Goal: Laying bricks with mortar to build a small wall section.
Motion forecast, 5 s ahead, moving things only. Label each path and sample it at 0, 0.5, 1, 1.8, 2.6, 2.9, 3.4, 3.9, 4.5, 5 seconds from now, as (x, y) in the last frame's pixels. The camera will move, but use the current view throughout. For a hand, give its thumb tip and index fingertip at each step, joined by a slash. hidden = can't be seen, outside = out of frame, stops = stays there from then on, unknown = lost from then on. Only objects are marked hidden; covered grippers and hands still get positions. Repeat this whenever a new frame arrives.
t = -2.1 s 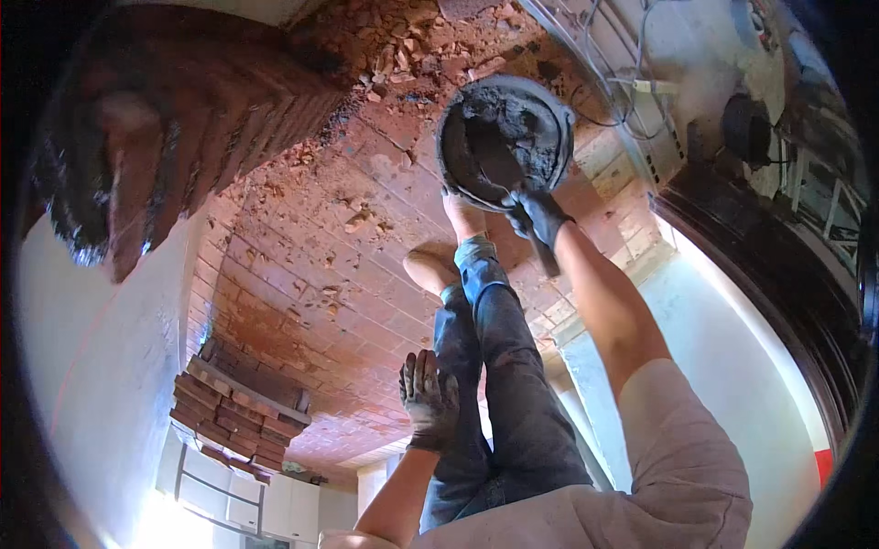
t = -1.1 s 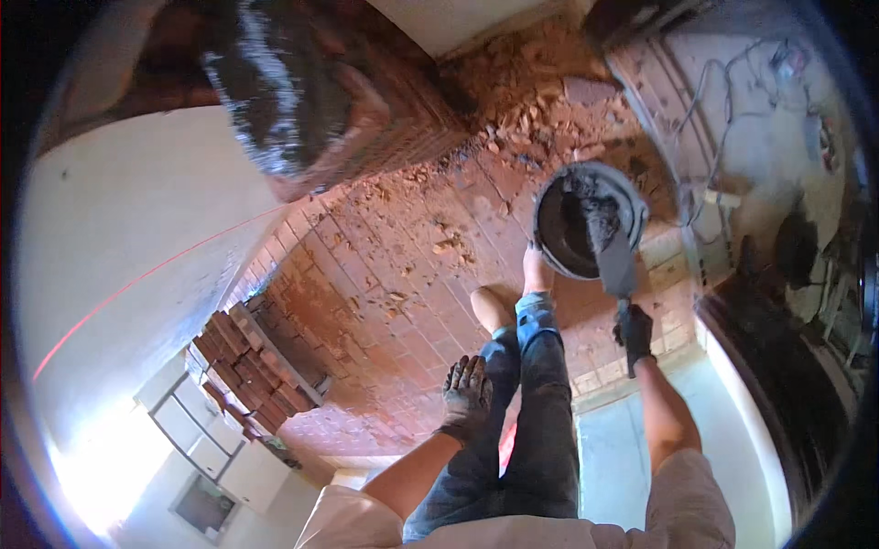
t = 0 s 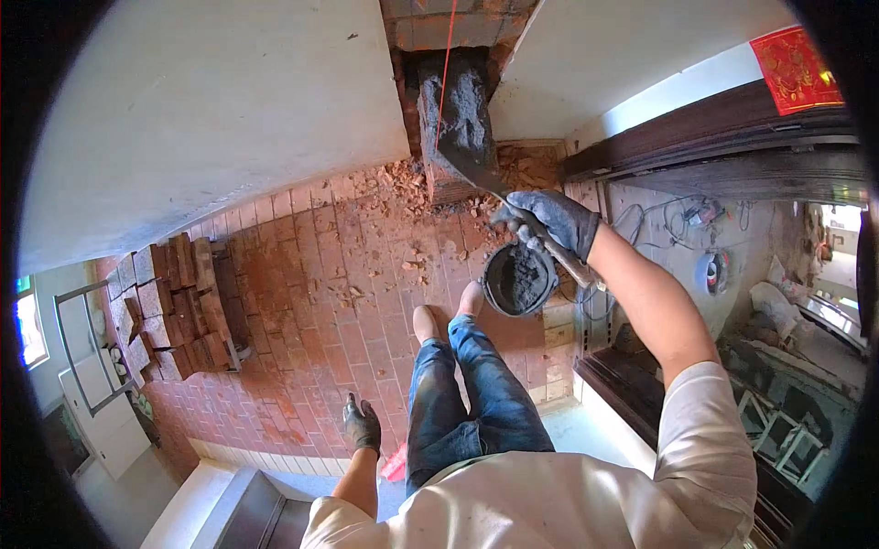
steel brick trowel: (478, 176) (514, 181) (525, 174) (471, 94) (485, 103) (508, 145) (485, 179) (523, 199) (486, 150) (575, 215)
left hand: (363, 403)/(350, 396) (363, 400)/(349, 392) (364, 400)/(351, 394) (371, 415)/(357, 410) (368, 414)/(355, 410) (367, 408)/(354, 403) (363, 401)/(350, 395) (360, 402)/(347, 396) (345, 427)/(334, 419) (329, 434)/(334, 432)
right hand: (514, 192)/(501, 217) (555, 212)/(553, 229) (571, 204)/(565, 200) (498, 121)/(497, 128) (532, 130)/(525, 127) (561, 174)/(548, 161) (543, 217)/(530, 201) (550, 242)/(547, 253) (515, 213)/(504, 196) (571, 277)/(577, 264)

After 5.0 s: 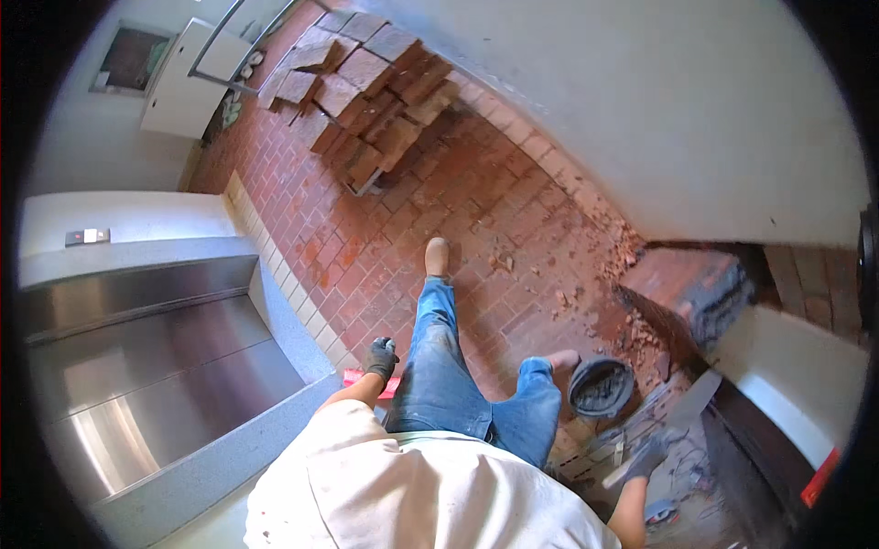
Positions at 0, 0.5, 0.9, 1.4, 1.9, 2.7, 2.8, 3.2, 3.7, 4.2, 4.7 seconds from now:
steel brick trowel: (685, 410) (555, 370) (399, 180) (355, 146) (373, 172) (554, 455) (568, 465) (568, 458) (746, 423) (765, 377) (751, 347)
wide red clay brick: (317, 130) (317, 130) (310, 127) (306, 122) (301, 129) (568, 365) (607, 391) (627, 300) (779, 315) (759, 353) (732, 329)
left hand: (392, 340)/(393, 341) (334, 158)/(333, 178) (312, 143)/(314, 153) (309, 140)/(321, 149) (308, 156)/(314, 173) (517, 276)/(568, 289) (579, 316)/(603, 320) (612, 285)/(610, 255) (765, 297)/(792, 288) (743, 309)/(744, 311) (719, 285)/(713, 288)
right hand: (643, 437)/(653, 433) (538, 380)/(546, 375) (407, 207)/(404, 199) (366, 155)/(372, 157) (365, 201)/(365, 209) (508, 470)/(496, 474) (517, 478)/(509, 480) (526, 472)/(519, 470) (714, 418)/(706, 414) (738, 381)/(737, 372) (719, 352)/(718, 346)

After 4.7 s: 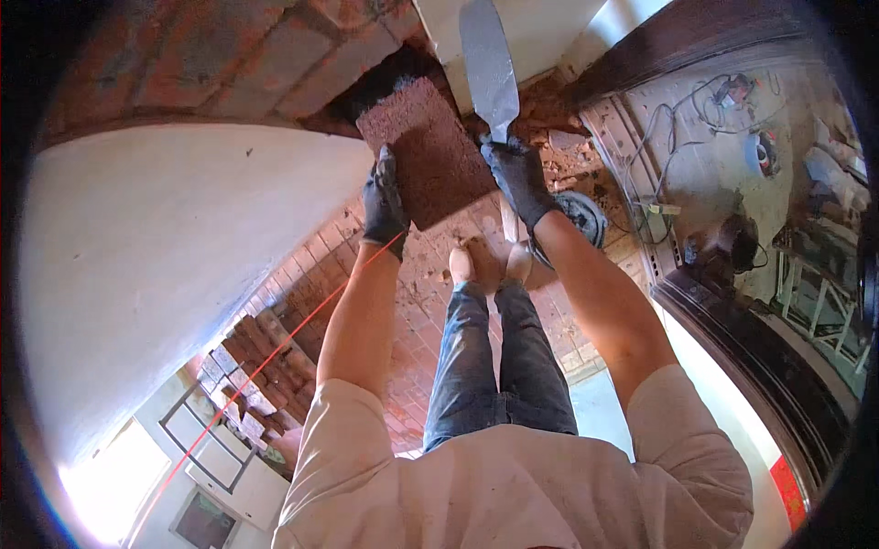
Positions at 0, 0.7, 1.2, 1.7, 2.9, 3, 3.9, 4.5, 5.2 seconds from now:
steel brick trowel: (492, 75) (477, 108) (470, 102) (566, 182) (456, 169) (462, 165) (442, 181) (446, 189) (456, 195)
left hand: (386, 152)/(401, 147) (372, 153)/(388, 136) (376, 145)/(390, 132) (383, 145)/(381, 136) (397, 144)/(406, 135) (400, 145)/(407, 134) (404, 147)/(412, 143) (402, 147)/(406, 149) (404, 159)/(401, 151)
right hand: (486, 145)/(478, 144) (463, 136)/(458, 129) (463, 130)/(467, 132) (560, 238)/(552, 240) (503, 284)/(502, 275) (499, 271)/(497, 258) (499, 268)/(492, 254) (498, 269)/(493, 260) (522, 293)/(520, 300)

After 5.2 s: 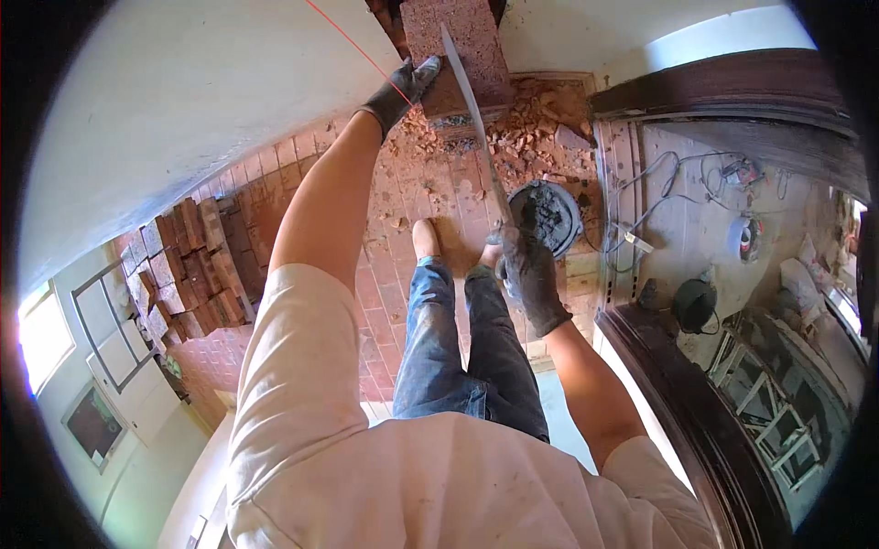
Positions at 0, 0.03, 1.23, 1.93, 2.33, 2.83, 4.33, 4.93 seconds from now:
steel brick trowel: (474, 113) (480, 111) (517, 143) (487, 156) (475, 151) (465, 150) (461, 241) (463, 142)
left hand: (435, 65)/(433, 60) (445, 67)/(438, 61) (366, 402)/(373, 410) (400, 73)/(381, 65) (443, 54)/(437, 54) (434, 53)/(428, 58) (375, 102)/(399, 77) (454, 61)/(488, 83)
right hand: (501, 238)/(494, 247) (503, 238)/(497, 242) (625, 196)/(625, 170) (505, 298)/(502, 285) (487, 274)/(478, 277) (483, 283)/(483, 278) (408, 309)/(400, 306) (396, 175)/(418, 167)

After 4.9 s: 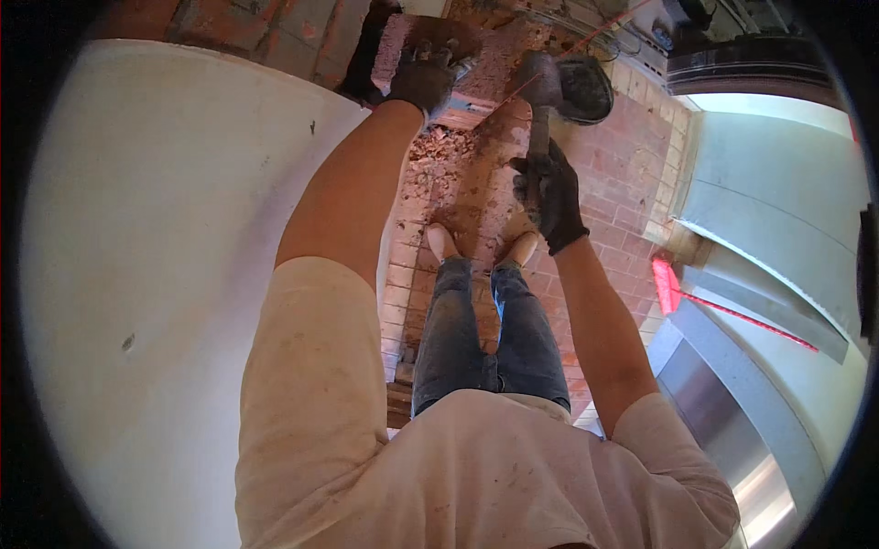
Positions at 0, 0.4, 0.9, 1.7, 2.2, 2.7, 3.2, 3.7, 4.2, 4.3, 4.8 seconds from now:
steel brick trowel: (540, 93) (537, 93) (530, 87) (502, 55) (534, 122) (535, 97) (513, 21) (526, 130) (565, 51) (525, 35) (504, 225)
left hand: (444, 73)/(479, 58) (443, 73)/(478, 59) (446, 73)/(478, 61) (437, 73)/(471, 58) (442, 77)/(471, 62) (428, 85)/(462, 59) (418, 94)/(428, 68) (397, 287)/(390, 263) (397, 313)/(387, 298) (401, 308)/(391, 294) (410, 307)/(403, 292)
right hand: (543, 154)/(538, 138) (527, 150)/(528, 131) (521, 161)/(527, 139) (515, 164)/(519, 145) (531, 210)/(525, 198) (512, 181)/(507, 173) (512, 144)/(498, 124) (513, 188)/(509, 187) (549, 166)/(540, 151) (545, 153)/(538, 139) (527, 313)/(527, 293)

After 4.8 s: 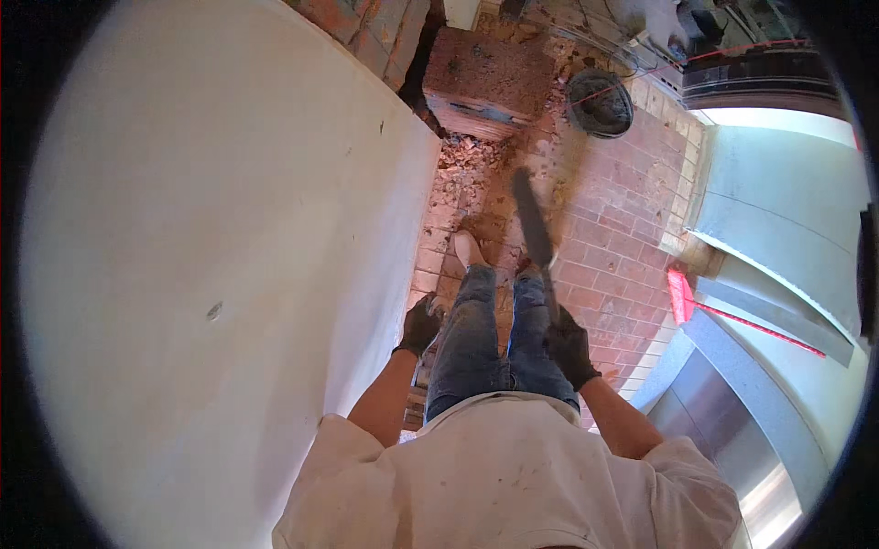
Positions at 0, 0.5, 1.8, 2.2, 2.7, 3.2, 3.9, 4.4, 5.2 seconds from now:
steel brick trowel: (536, 231) (521, 148) (618, 97) (561, 84) (562, 89) (663, 131) (612, 117) (593, 124) (631, 63)
small broken brick fragment: hidden hidden hidden hidden hidden hidden (527, 58) (552, 180) (576, 259)
left hand: (442, 309)/(433, 295) (439, 353)/(433, 349) (502, 263)/(488, 250) (480, 112)/(477, 93) (497, 109)/(490, 91) (525, 262)/(510, 257) (536, 67)/(518, 57) (566, 185)/(552, 184) (596, 260)/(580, 266)
right hand: (557, 313)/(557, 295) (592, 199)/(588, 177) (679, 185)/(676, 170) (631, 128)/(623, 133) (648, 131)/(636, 128) (669, 129)/(665, 128) (640, 130)/(644, 135) (614, 132)/(619, 140) (676, 69)/(683, 82)

